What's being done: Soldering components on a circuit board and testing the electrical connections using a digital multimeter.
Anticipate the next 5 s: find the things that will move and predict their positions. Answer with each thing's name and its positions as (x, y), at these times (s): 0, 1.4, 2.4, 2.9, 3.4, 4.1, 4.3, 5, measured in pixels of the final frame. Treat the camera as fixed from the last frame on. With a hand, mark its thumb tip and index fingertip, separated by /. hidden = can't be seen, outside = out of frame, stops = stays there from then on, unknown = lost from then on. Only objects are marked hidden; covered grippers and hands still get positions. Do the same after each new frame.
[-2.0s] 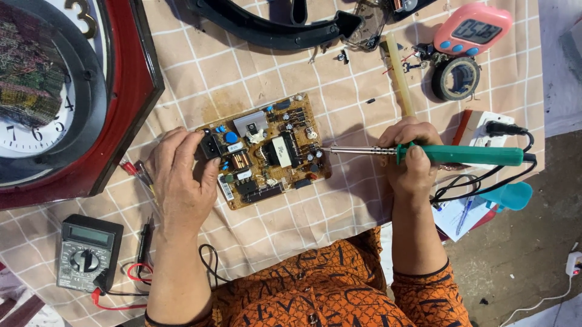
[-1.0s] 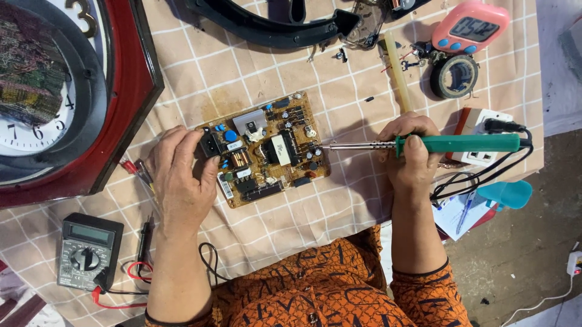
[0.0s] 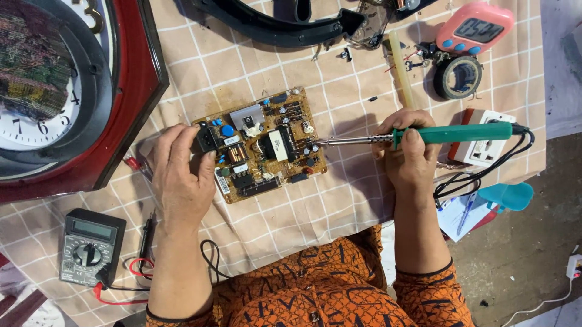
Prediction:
green-handled soldering iron: (426, 135) (410, 191) (412, 188) (413, 190) (411, 191) (431, 185) (420, 185) (416, 193)
right hand: (416, 131)/(401, 127) (402, 189)/(396, 182) (403, 184)/(396, 179) (403, 184)/(395, 178) (401, 186)/(394, 181) (426, 179)/(417, 176) (416, 180)/(407, 177) (407, 189)/(401, 184)

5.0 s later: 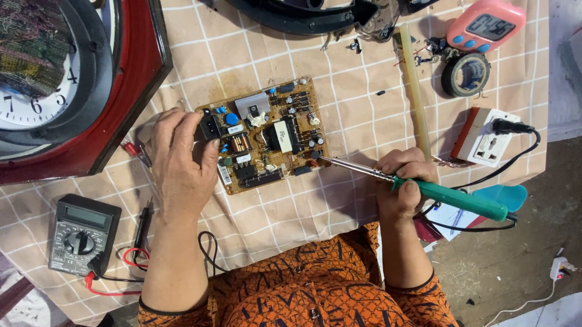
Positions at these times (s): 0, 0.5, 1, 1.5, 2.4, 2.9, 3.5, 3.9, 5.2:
green-handled soldering iron: (421, 188) (421, 185) (421, 187) (419, 189) (421, 197) (416, 194) (414, 191) (415, 192) (358, 225)
right hand: (413, 184)/(405, 179) (413, 181)/(406, 177) (412, 183)/(403, 179) (412, 185)/(402, 181) (412, 195)/(407, 191) (403, 193)/(397, 188) (402, 191)/(396, 185) (406, 189)/(400, 183) (338, 224)/(341, 212)

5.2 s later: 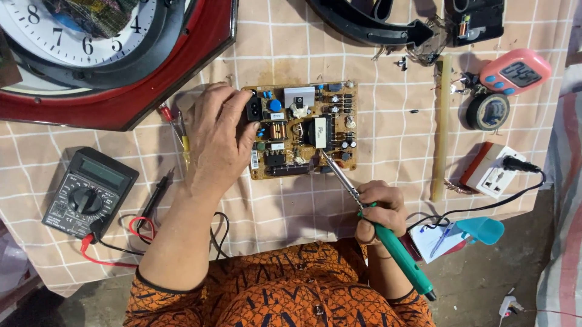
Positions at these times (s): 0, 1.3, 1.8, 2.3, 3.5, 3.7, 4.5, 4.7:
green-handled soldering iron: (380, 228) (366, 235) (356, 231) (352, 229) (350, 226) (350, 226) (358, 208) (365, 196)
right hand: (361, 223)/(363, 214) (347, 229)/(348, 224) (330, 221)/(333, 220) (328, 218)/(330, 218) (338, 233)/(340, 205) (338, 233)/(337, 207) (340, 207)/(340, 197) (353, 190)/(350, 183)

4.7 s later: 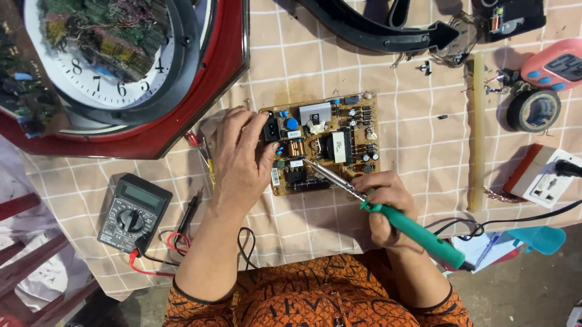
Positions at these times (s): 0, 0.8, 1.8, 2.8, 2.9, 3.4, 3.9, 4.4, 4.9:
green-handled soldering iron: (387, 213) (394, 214) (381, 210) (413, 193) (419, 167) (411, 136) (412, 152) (412, 149) (420, 161)
right hand: (375, 208)/(371, 200) (393, 225)/(412, 211) (372, 222)/(387, 213) (410, 200)/(419, 186) (425, 162)/(425, 161) (420, 136)/(414, 125) (415, 154)/(414, 142) (413, 155)/(414, 142) (427, 167)/(428, 157)

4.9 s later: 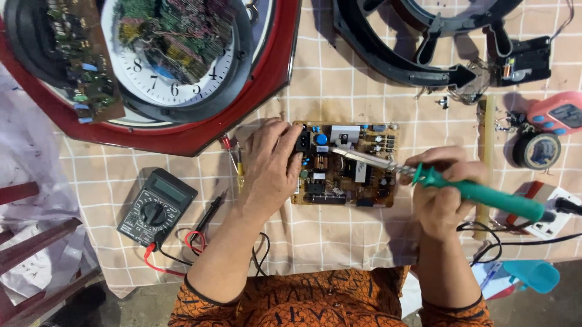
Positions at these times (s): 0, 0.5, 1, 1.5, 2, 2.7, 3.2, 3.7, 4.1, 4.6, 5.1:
green-handled soldering iron: (442, 181) (386, 211) (402, 192) (386, 184) (358, 245) (347, 249) (401, 257) (370, 256) (362, 259) (358, 261) (422, 233)
right hand: (449, 186)/(449, 177) (374, 217)/(381, 209) (392, 190)/(396, 182) (370, 179)/(377, 175) (343, 239)/(352, 240) (330, 239)/(337, 245) (398, 266)/(404, 252) (358, 264)/(364, 254) (347, 262)/(356, 257) (342, 256)/(350, 259) (418, 235)/(422, 231)

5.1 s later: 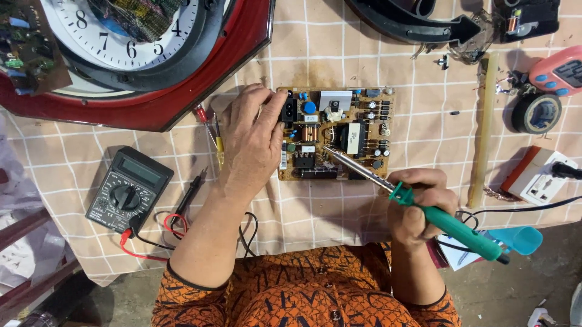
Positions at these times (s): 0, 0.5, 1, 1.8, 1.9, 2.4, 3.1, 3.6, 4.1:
green-handled soldering iron: (419, 205) (401, 208) (394, 213) (398, 211) (403, 204) (396, 215) (384, 222) (357, 231) (363, 232)
right hand: (415, 207)/(419, 203) (391, 207)/(395, 201) (383, 213)/(390, 209) (387, 216)/(390, 206) (393, 201)/(397, 200) (386, 218)/(392, 208) (370, 224)/(374, 215) (345, 224)/(348, 226) (354, 231)/(362, 231)

